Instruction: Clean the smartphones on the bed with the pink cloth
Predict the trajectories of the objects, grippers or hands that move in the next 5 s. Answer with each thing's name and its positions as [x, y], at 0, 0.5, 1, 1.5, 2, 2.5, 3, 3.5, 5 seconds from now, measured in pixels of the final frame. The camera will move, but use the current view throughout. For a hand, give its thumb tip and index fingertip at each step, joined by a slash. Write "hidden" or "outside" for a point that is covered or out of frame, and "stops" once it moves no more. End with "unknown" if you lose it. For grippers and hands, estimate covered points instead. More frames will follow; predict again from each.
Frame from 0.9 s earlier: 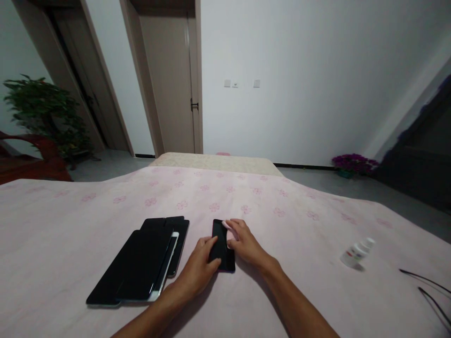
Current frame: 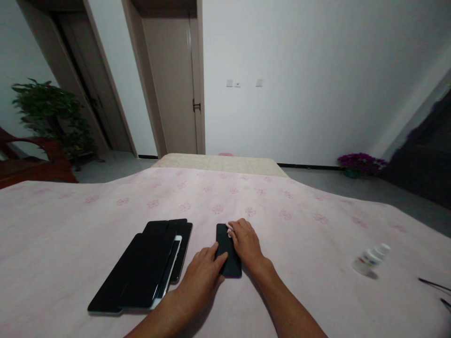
purple smartphone: [228, 250] [230, 251] [232, 254] [235, 260] stops
small pink cloth: [230, 230] [233, 232] [234, 234] [232, 237] [232, 236] [236, 236] [235, 237] [231, 243] [236, 238]
left hand: [219, 274]/[228, 255] [220, 276]/[233, 258] [224, 280]/[234, 260] [231, 290]/[237, 263] [231, 290]/[238, 264] [230, 291]/[237, 263] [231, 290]/[237, 263] [230, 291]/[239, 262] [231, 290]/[236, 265]
right hand: [232, 230]/[227, 226] [234, 231]/[231, 228] [236, 232]/[232, 231] [235, 237]/[233, 237] [233, 236]/[230, 235] [237, 236]/[234, 234] [237, 235]/[234, 233] [233, 242]/[230, 239] [237, 238]/[235, 236]

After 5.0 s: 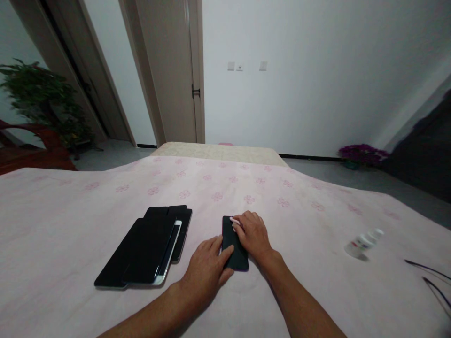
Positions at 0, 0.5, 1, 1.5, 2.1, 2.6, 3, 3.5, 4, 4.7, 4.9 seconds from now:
small pink cloth: [235, 223] [237, 224] [238, 224] [237, 225] [237, 225] [237, 227] [237, 235] [247, 223] [251, 221] [242, 230] [242, 228]
left hand: [229, 269]/[234, 247] [228, 269]/[234, 249] [228, 270]/[233, 249] [228, 269]/[234, 249] [229, 270]/[233, 249] [229, 268]/[233, 249] [230, 261]/[230, 250] [232, 237]/[249, 236] [212, 247]/[229, 229] [235, 262]/[224, 246] [230, 279]/[229, 256]
right hand: [236, 224]/[233, 221] [239, 224]/[237, 223] [240, 223]/[239, 222] [239, 224]/[237, 223] [238, 225]/[236, 223] [239, 227]/[236, 225] [239, 233]/[234, 233] [250, 221]/[246, 218] [252, 219]/[250, 215] [243, 227]/[239, 224] [242, 227]/[239, 225]

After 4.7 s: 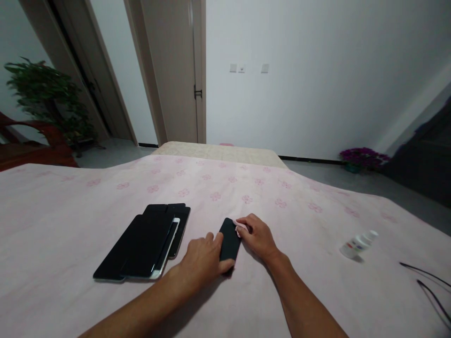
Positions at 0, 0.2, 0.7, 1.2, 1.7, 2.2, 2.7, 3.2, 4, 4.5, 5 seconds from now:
small pink cloth: [239, 228] [238, 227] [236, 224] [231, 226] [230, 230] [230, 233] [229, 233] [226, 233] [232, 231] [231, 237] [227, 239]
left hand: [230, 259]/[220, 243] [225, 276]/[225, 253] [223, 274]/[230, 254] [224, 273]/[230, 253] [224, 272]/[230, 253] [226, 272]/[230, 253] [229, 270]/[232, 251] [229, 264]/[233, 246] [224, 260]/[231, 254] [225, 259]/[229, 255] [222, 260]/[224, 264]
right hand: [240, 226]/[236, 223] [238, 226]/[236, 224] [237, 223]/[236, 221] [232, 227]/[230, 226] [232, 230]/[229, 230] [233, 233]/[229, 233] [233, 233]/[229, 232] [230, 233]/[226, 232] [235, 231]/[231, 230] [235, 237]/[229, 237] [231, 238]/[225, 238]

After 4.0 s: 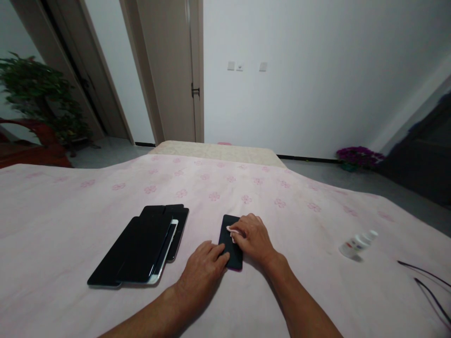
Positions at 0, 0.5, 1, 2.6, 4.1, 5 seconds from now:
purple smartphone: [230, 241] [231, 242] [230, 240] [233, 239] [220, 243] [224, 237]
small pink cloth: [232, 232] [231, 239] [227, 240] hidden [230, 222] [244, 220]
left hand: [224, 262]/[231, 256] [225, 261]/[229, 257] [222, 262]/[224, 267] [238, 271]/[233, 244] [215, 249]/[222, 242] [215, 247]/[222, 241]
right hand: [235, 232]/[230, 231] [235, 238]/[229, 238] [230, 239]/[225, 240] unknown

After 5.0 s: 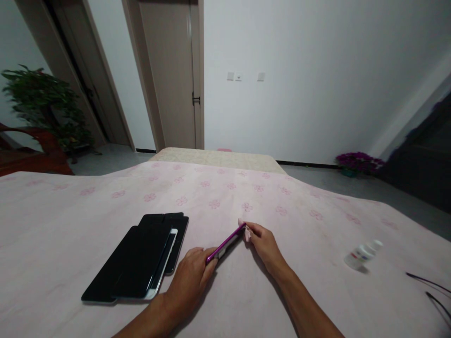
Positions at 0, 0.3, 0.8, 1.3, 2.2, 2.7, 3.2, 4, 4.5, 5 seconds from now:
purple smartphone: [225, 248] [227, 243] [213, 246] [213, 245] [211, 247] [211, 250] [217, 248] [221, 242] [221, 243] [219, 248]
small pink cloth: [245, 229] [250, 223] [218, 235] [226, 233] [224, 242] [220, 244] [228, 240] [239, 236] stops
left hand: [215, 259]/[222, 253] [217, 257]/[224, 248] [217, 250]/[221, 247] [208, 245]/[215, 243] [211, 248]/[213, 243] [211, 249]/[210, 251] [209, 250]/[208, 251] [207, 249]/[211, 237] [208, 249]/[213, 234] [209, 248]/[211, 233]
right hand: [245, 232]/[239, 224] [246, 227]/[242, 215] [232, 243]/[217, 228] [228, 236]/[219, 222] [234, 245]/[220, 235] [232, 247]/[217, 236] [238, 240]/[224, 229] [243, 234]/[233, 229] [241, 235]/[233, 231] [243, 233]/[236, 227]

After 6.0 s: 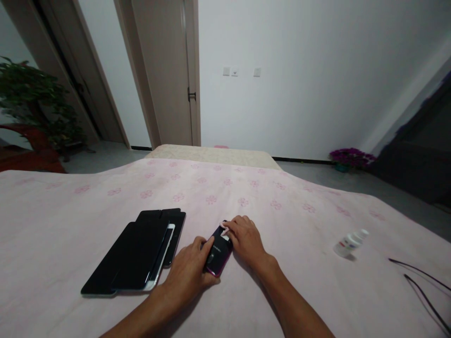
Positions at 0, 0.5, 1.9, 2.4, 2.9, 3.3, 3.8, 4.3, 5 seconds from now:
purple smartphone: [219, 250] [220, 250] [224, 246] [225, 245] [223, 243] stops
small pink cloth: [225, 229] [223, 232] [237, 226] [238, 238] [219, 240] [226, 247] [221, 253] [221, 257] [224, 250]
left hand: [214, 276]/[217, 239] [213, 276]/[220, 244] [219, 268]/[221, 249] [220, 268]/[221, 248] [221, 267]/[220, 247] [218, 266]/[218, 251] [219, 264]/[219, 251] [215, 264]/[218, 251] [215, 263]/[217, 249]
right hand: [229, 229]/[223, 224] [229, 230]/[222, 228] [242, 227]/[236, 226] [242, 235]/[241, 239] [226, 245]/[220, 244] [234, 248]/[232, 252] [229, 254]/[226, 256] [229, 256]/[226, 260] [232, 252]/[227, 254]

